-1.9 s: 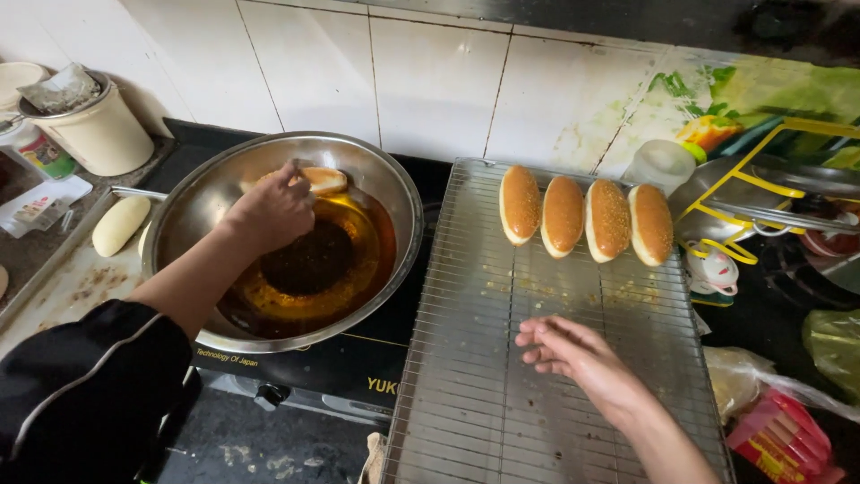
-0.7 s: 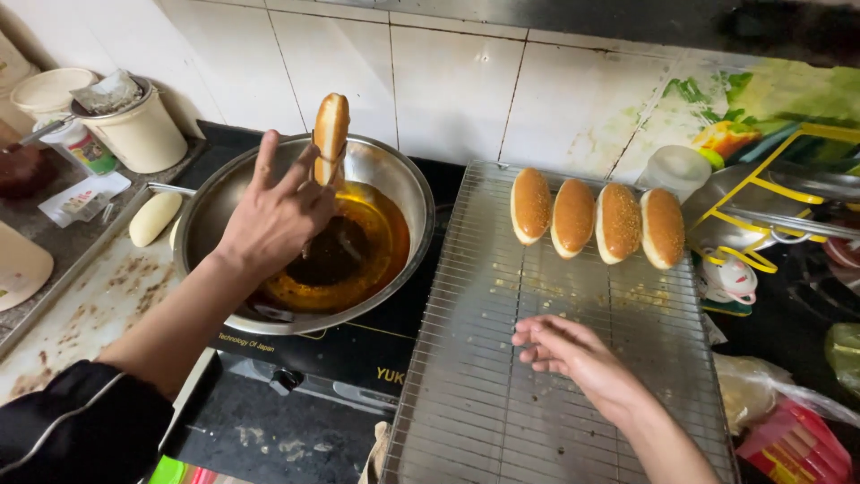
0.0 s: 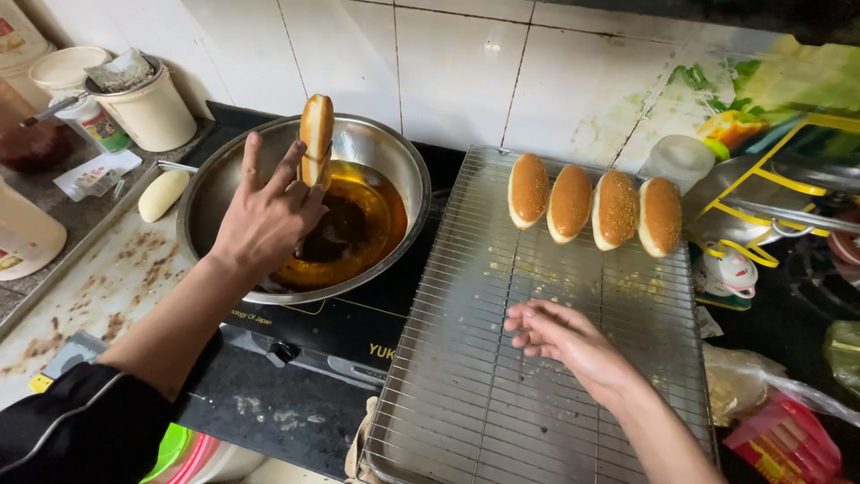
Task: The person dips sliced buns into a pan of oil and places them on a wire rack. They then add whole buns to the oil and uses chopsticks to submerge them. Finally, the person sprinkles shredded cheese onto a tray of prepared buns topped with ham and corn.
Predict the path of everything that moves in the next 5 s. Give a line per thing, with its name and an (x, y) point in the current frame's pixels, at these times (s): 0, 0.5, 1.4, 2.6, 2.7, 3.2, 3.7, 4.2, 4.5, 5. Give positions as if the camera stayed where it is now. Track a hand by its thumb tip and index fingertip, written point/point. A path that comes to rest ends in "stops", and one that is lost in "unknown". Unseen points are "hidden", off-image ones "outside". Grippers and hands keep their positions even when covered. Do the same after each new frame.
golden fried bun: (316, 137) (310, 136) (308, 134) (307, 133) (308, 133) (309, 126) (446, 109) (486, 187) stops
wooden chopsticks: (314, 163) (309, 162) (307, 160) (306, 159) (307, 159) (306, 152) (435, 120) (509, 198) (519, 188) (500, 218)
left hand: (312, 215)/(329, 177) (314, 213)/(317, 183) (311, 210)/(320, 175) (312, 207)/(316, 177) (311, 208)/(323, 174) (312, 204)/(318, 177) (440, 201)/(446, 176) (546, 240)/(528, 224) (559, 209)/(541, 207) (536, 190)/(540, 188)
right hand: (526, 315)/(508, 316) (526, 314)/(508, 315) (528, 312)/(510, 313) (530, 311)/(511, 312) (531, 310)/(511, 311) (535, 310)/(516, 310) (581, 319)/(559, 317) (633, 346)/(604, 339) (646, 354)/(617, 352) (605, 335)/(582, 331)

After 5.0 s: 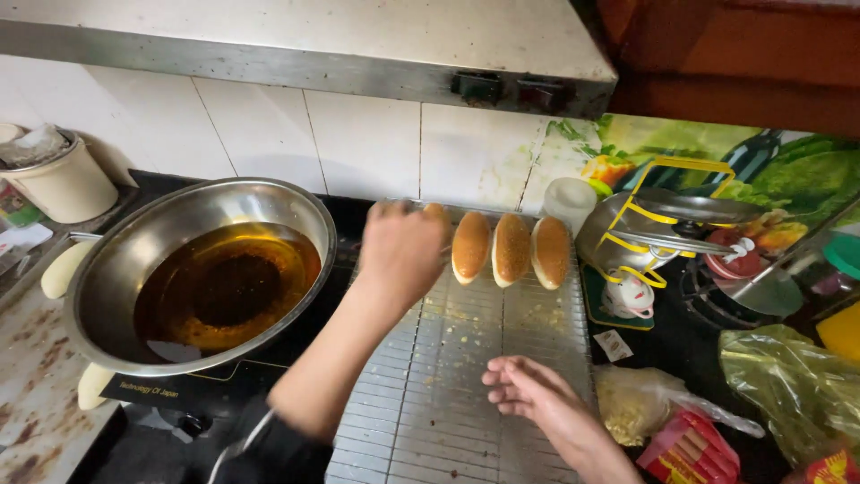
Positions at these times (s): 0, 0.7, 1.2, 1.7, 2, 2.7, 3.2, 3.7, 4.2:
wooden chopsticks: (402, 265) (376, 311) (368, 315) (357, 319) (358, 320) (365, 310) (364, 310) (340, 338) (354, 478)
left hand: (424, 238)/(431, 235) (382, 287)/(388, 281) (378, 302)/(386, 290) (361, 304)/(382, 308) (359, 305)/(378, 296) (366, 287)/(380, 281) (368, 289)/(382, 291) (337, 345)/(350, 316) outside
right hand: (507, 369)/(489, 367) (488, 368)/(471, 367) (477, 367)/(462, 369) (466, 367)/(452, 369) (465, 369)/(450, 372) (470, 372)/(455, 372) (465, 374)/(451, 375) (455, 374)/(442, 375) (501, 391)/(495, 386)

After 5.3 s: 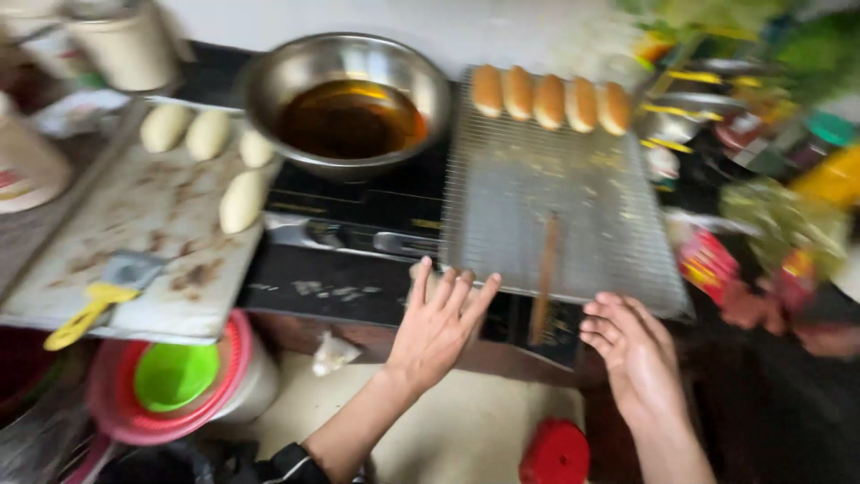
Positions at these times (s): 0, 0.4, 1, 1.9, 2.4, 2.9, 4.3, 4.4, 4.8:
yellow-handled scraper: (113, 289) (113, 289) (124, 293) (176, 213) (208, 203) (224, 205) (89, 144) (95, 148) (102, 161)
raw oval dough bun: (242, 202) (242, 202) (242, 202) (267, 209) (280, 216) (284, 219) (292, 67) (336, 70) (391, 111)
left hand: (473, 310)/(496, 276) (211, 334)/(201, 293) (124, 329)/(98, 309) (144, 218)/(158, 214) (182, 203)/(198, 203) (200, 206)/(210, 210) (40, 160)/(57, 133) (49, 171)/(63, 135) (48, 173)/(66, 145)
right hand: (606, 308)/(603, 302) (379, 253)/(367, 253) (259, 251)/(257, 255) (250, 182)/(285, 181) (255, 202)/(302, 197) (262, 208)/(305, 197) (264, 53)/(298, 22) (308, 54)/(345, 27) (369, 100)/(397, 70)

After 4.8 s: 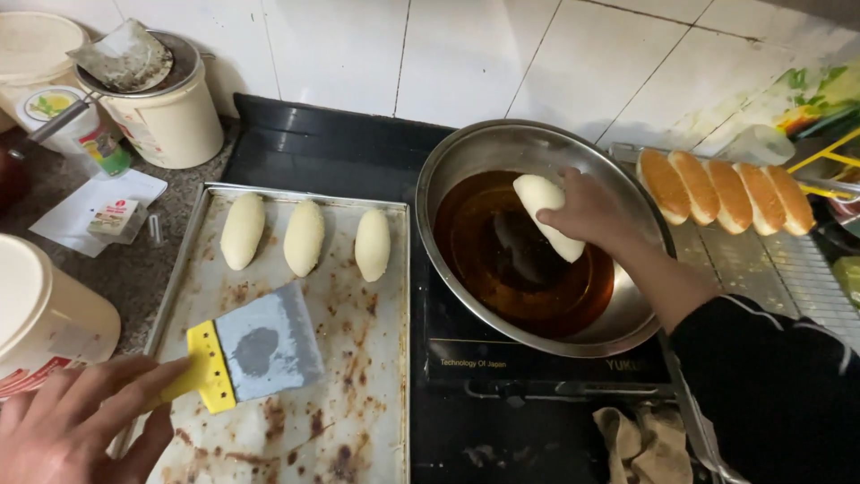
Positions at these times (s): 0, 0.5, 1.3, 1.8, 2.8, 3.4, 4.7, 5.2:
yellow-handled scraper: (228, 360) (231, 358) (149, 225) (194, 228) (227, 229) (227, 226) (197, 240) (206, 250)
raw oval dough bun: (548, 216) (540, 224) (562, 211) (576, 204) stops
raw oval dough bun: (243, 230) (243, 230) (243, 230) (243, 230) (255, 228) (262, 228) (524, 187) (520, 224)
left hand: (155, 399)/(182, 354) (168, 400)/(188, 350) (101, 257)/(97, 215) (162, 191)/(170, 189) (197, 206)/(201, 203) (198, 206)/(201, 204) (127, 234)/(150, 230) (124, 265)/(168, 238)
right hand: (538, 214)/(560, 169) (527, 224)/(548, 178) (417, 131)/(428, 141) (258, 195)/(290, 191) (253, 219)/(297, 212) (261, 218)/(303, 212) (518, 179)/(551, 138) (508, 222)/(525, 186)

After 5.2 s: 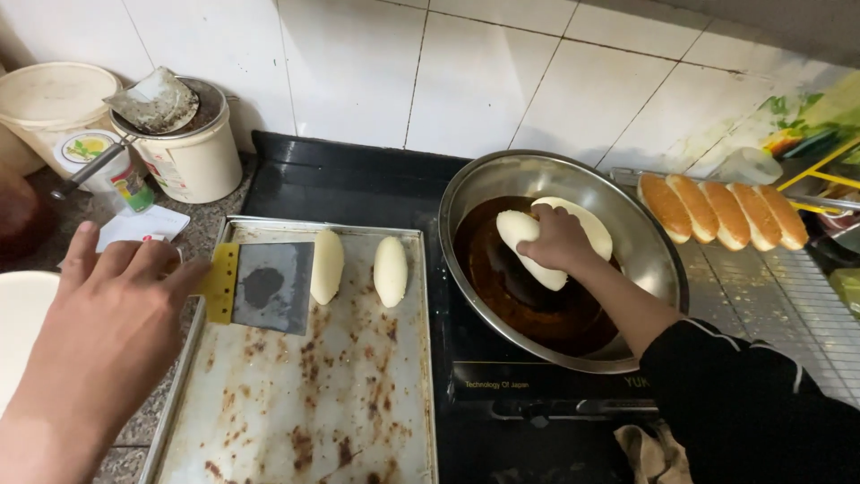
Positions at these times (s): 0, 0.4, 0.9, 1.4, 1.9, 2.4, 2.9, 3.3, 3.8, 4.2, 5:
yellow-handled scraper: (239, 284) (241, 284) (233, 267) (268, 267) (275, 273) (290, 271) (295, 271) (281, 267) (257, 265) (251, 296) (263, 316)
raw oval dough bun: (531, 249) (524, 255) (521, 233) stops
raw oval dough bun: (327, 266) (327, 266) (327, 266) (327, 266) (319, 268) (335, 271) (338, 271) (327, 266) (369, 251) (535, 240) (511, 281)
left hand: (164, 301)/(204, 273) (160, 301)/(204, 268) (188, 263)/(202, 253) (239, 258)/(246, 251) (247, 265)/(253, 261) (266, 260)/(267, 263) (276, 279)/(268, 264) (256, 273)/(260, 258) (181, 287)/(220, 244) (187, 323)/(212, 281) (197, 341)/(228, 301)
right hand: (519, 247)/(533, 211) (510, 251)/(527, 215) (449, 154)/(455, 145) (327, 234)/(355, 225) (303, 266)/(347, 247) (327, 264)/(365, 255) (329, 264)/(365, 256) (316, 261)/(359, 246) (366, 248)/(397, 210) (527, 243)/(544, 192) (499, 292)/(505, 241)

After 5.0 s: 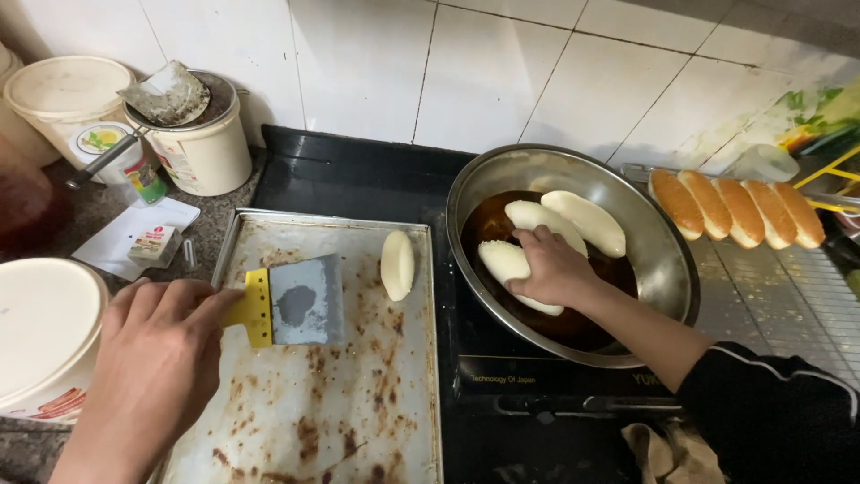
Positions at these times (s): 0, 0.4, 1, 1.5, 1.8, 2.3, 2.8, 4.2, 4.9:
yellow-handled scraper: (271, 305) (268, 291) (330, 271) (355, 269) (361, 267) (365, 265) (301, 266) (318, 329) (404, 455)
raw oval dough bun: (396, 265) (396, 265) (396, 268) (401, 266) (409, 268) (411, 266) (368, 259) (565, 283) (570, 288)
left hand: (207, 328)/(238, 290) (204, 308)/(239, 276) (302, 271)/(313, 260) (331, 263)/(336, 264) (337, 262)/(342, 266) (339, 274)/(340, 267) (257, 285)/(280, 266) (263, 371)/(286, 327) (347, 478)/(380, 443)
right hand: (506, 287)/(514, 236) (481, 200)/(489, 178) (385, 241)/(409, 227) (388, 262)/(424, 256) (397, 264)/(434, 258) (397, 263)/(432, 253) (351, 260)/(394, 239) (557, 293)/(563, 245) (742, 272)/(745, 288)

